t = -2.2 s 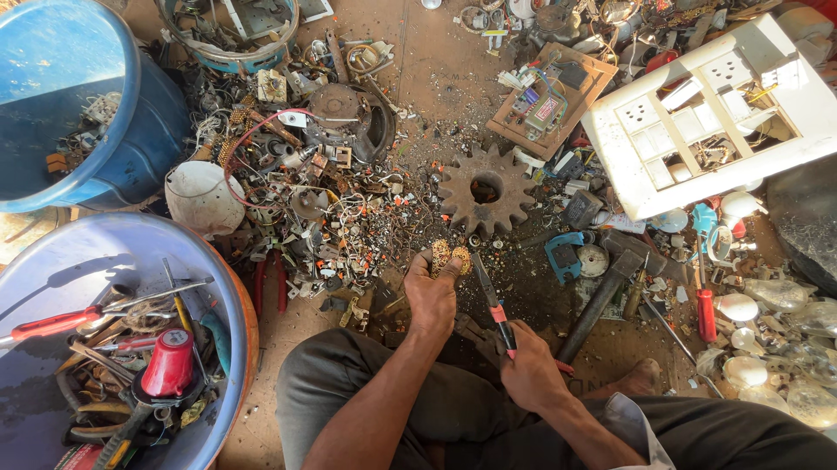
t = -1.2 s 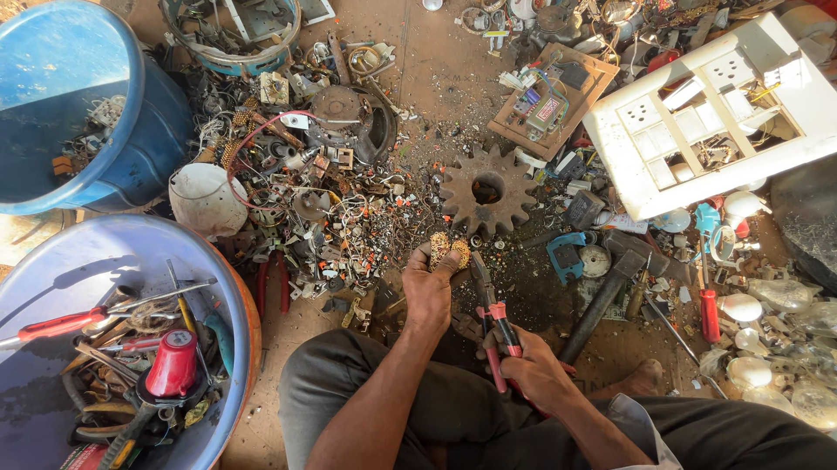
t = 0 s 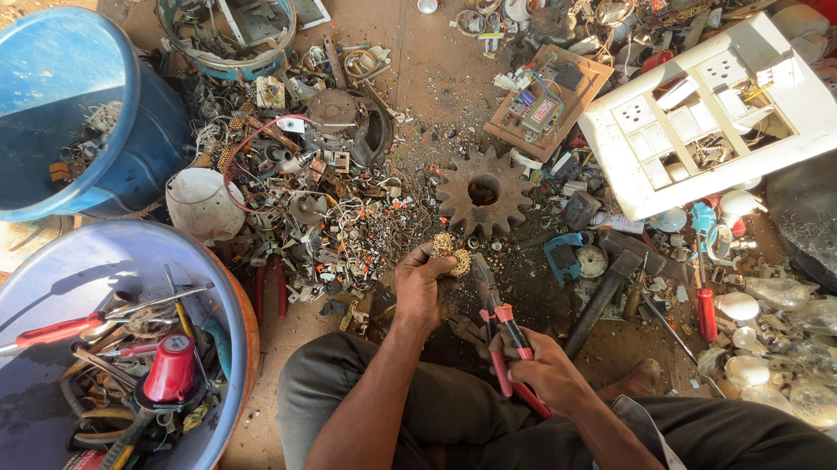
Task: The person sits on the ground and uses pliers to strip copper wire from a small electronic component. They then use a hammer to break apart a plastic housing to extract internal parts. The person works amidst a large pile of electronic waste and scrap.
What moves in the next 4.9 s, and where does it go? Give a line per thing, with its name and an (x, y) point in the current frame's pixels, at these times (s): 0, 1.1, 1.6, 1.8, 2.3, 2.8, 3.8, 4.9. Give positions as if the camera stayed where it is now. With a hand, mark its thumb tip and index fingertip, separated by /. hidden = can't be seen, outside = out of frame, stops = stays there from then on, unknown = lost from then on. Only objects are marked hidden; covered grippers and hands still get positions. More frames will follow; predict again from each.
pliers with red and black handles: (498, 315) (530, 299) (494, 314) (494, 315) (496, 313) (491, 317) (494, 309) (520, 322)
right hand: (514, 375)/(492, 353) (514, 345)/(511, 329) (514, 375)/(490, 351) (511, 375)/(488, 352) (513, 373)/(490, 349) (508, 369)/(492, 354) (505, 349)/(502, 331) (539, 388)/(525, 370)

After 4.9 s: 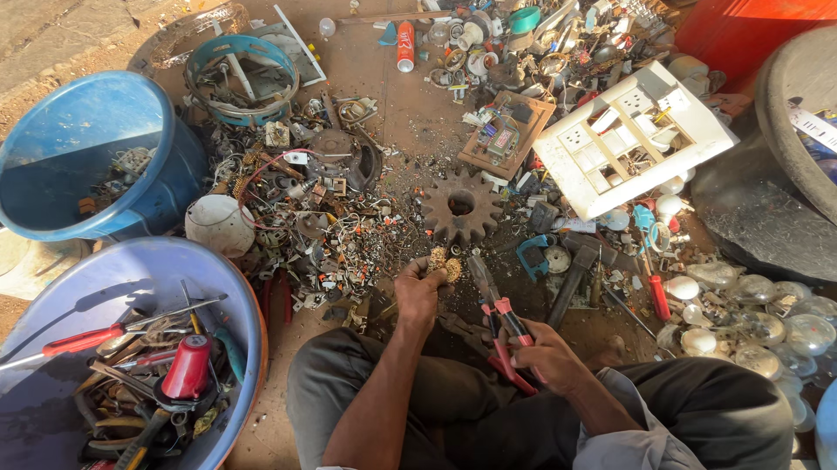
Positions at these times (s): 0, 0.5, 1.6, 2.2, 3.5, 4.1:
small copper-wound component: (445, 265) (437, 283) (441, 274) (438, 273) (405, 275) (417, 269)
pliers with red and black handles: (497, 307) (498, 330) (480, 325) (474, 325) (450, 327) (462, 320)
left hand: (442, 269)/(440, 260) (433, 274)/(431, 275) (435, 269)/(437, 269) (438, 270)/(439, 271) (418, 274)/(409, 269) (428, 270)/(421, 265)
right hand: (517, 362)/(504, 348) (513, 387)/(499, 369) (498, 379)/(485, 360) (491, 375)/(480, 358) (468, 377)/(465, 366) (478, 372)/(477, 363)

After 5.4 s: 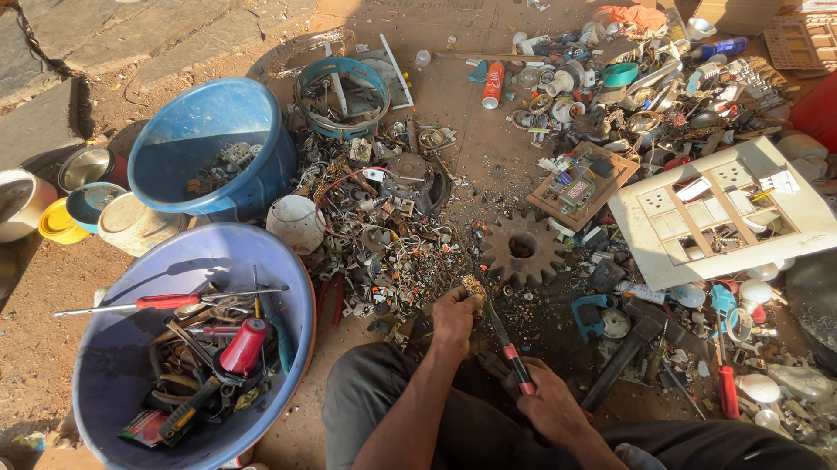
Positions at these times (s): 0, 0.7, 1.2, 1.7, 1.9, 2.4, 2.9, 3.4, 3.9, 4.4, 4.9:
small copper-wound component: (473, 289) (475, 279) (479, 282) (486, 283) (491, 285) (489, 286) (477, 281) (479, 279) (485, 287) (469, 298) (471, 289)
pliers with red and black handles: (510, 351) (511, 352) (511, 350) (508, 352) (507, 350) (510, 352) (510, 354) (509, 355) (515, 354) (503, 366) (489, 367)
left hand: (479, 296)/(477, 291) (474, 288)/(474, 279) (479, 290)/(477, 280) (484, 292)/(479, 286) (490, 295)/(482, 285) (488, 305)/(482, 293) (484, 296)/(478, 284) (484, 294)/(479, 281) (491, 300)/(479, 285) (471, 309)/(468, 298) (462, 299)/(463, 288)
right hand: (523, 400)/(516, 384) (527, 411)/(507, 388) (521, 407)/(506, 389) (517, 407)/(508, 396) (518, 405)/(501, 389) (517, 404)/(509, 392) (517, 407)/(507, 392) (523, 413)/(500, 384) (530, 415)/(512, 390) (506, 420)/(509, 387) (627, 366)/(623, 348)

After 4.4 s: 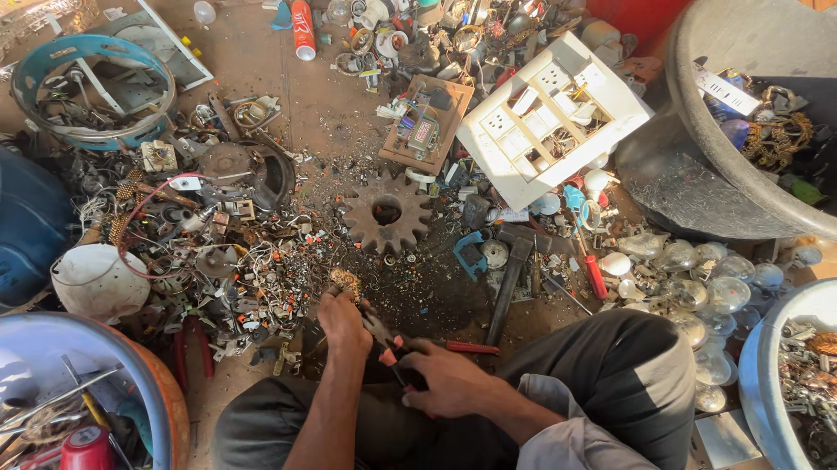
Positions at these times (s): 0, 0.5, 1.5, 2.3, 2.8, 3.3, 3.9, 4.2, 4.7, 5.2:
small copper-wound component: (344, 283) (340, 276) (355, 282) (364, 278) (369, 276) (369, 275) (341, 282) (331, 270) (357, 268) (362, 273)
pliers with red and black handles: (391, 349) (377, 356) (377, 356) (377, 356) (377, 356) (377, 356) (381, 366) (392, 364) (396, 337) (400, 332)
red-handled cutters: (192, 343) (192, 343) (192, 343) (199, 287) (167, 104) outside outside outside hidden hidden
left hand: (349, 295)/(343, 283) (333, 291)/(333, 278) (352, 287)/(358, 280) (367, 288)/(371, 280) (369, 289)/(372, 279) (367, 287)/(375, 277) (333, 300)/(337, 282) (337, 286)/(338, 276) (362, 280)/(359, 270) (361, 283)/(357, 273)
right hand: (407, 401)/(403, 365) (504, 298)/(498, 281) (225, 388)/(221, 383) (172, 286)/(160, 281) (64, 77)/(51, 56) (379, 286)/(371, 264) (396, 407)/(387, 362) (397, 391)/(388, 375) (412, 384)/(396, 367) (411, 379)/(410, 372)

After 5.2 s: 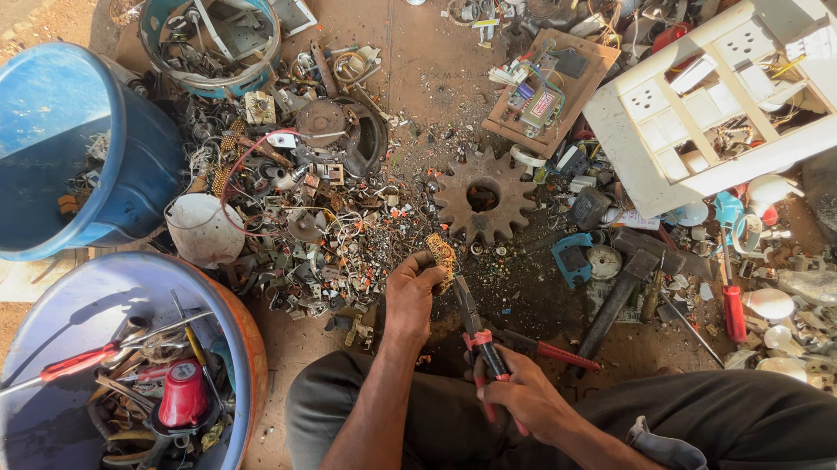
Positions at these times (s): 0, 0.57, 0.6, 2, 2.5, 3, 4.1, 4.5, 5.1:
small copper-wound component: (442, 256) (438, 255) (438, 254) (440, 251) (441, 248) (437, 253) (417, 248) (399, 238) (434, 242)
pliers with red and black handles: (477, 338) (479, 335) (479, 335) (481, 330) (484, 328) (500, 315) (472, 324) stops
left hand: (440, 268)/(436, 254) (445, 265)/(440, 258) (445, 265)/(441, 258) (439, 265)/(433, 255) (445, 264)/(439, 254) (447, 268)/(437, 264) (423, 256)/(416, 255) (402, 250)/(396, 246) (436, 262)/(430, 256)
right hand: (482, 390)/(482, 381) (481, 390)/(477, 374) (481, 390)/(477, 374) (496, 390)/(480, 366) (498, 388)/(482, 366) (513, 351)/(510, 330) (483, 376)/(474, 358) (485, 384)/(467, 350) (488, 382)/(471, 355)

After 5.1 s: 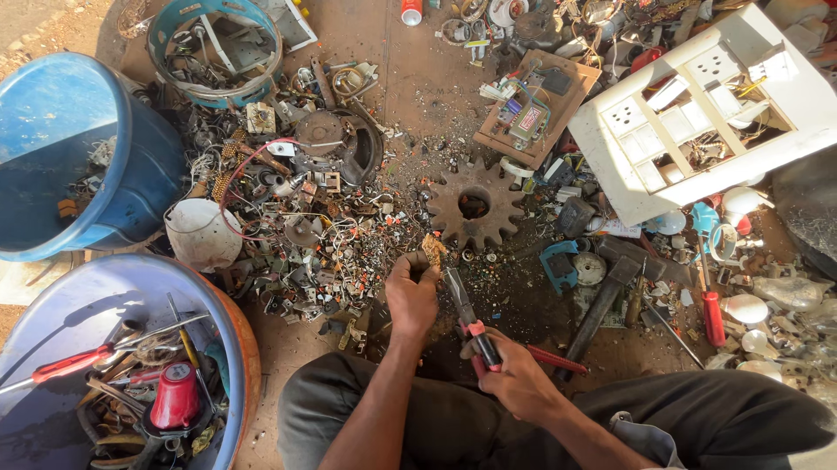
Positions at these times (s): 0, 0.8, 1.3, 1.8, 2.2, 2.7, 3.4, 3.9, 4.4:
small copper-wound component: (433, 249) (441, 253) (439, 256) (428, 268) (441, 268) (470, 288) (439, 259) stops
pliers with red and black handles: (473, 329) (474, 328) (480, 331) (493, 322) (497, 321) (531, 284) (488, 321) (476, 330) (477, 328)
left hand: (435, 268)/(429, 262) (437, 267)/(432, 257) (447, 271)/(437, 264) (441, 275)/(431, 275) (452, 279)/(438, 279) (479, 307)/(470, 305) (445, 271)/(441, 265) (437, 267)/(438, 259) (439, 268)/(437, 265)
right hand: (485, 383)/(468, 356) (487, 386)/(470, 362) (490, 381)/(481, 364) (505, 350)/(506, 339) (507, 358)/(505, 340) (517, 333)/(513, 317) (495, 366)/(485, 353) (494, 385)/(467, 351) (488, 382)/(477, 364)

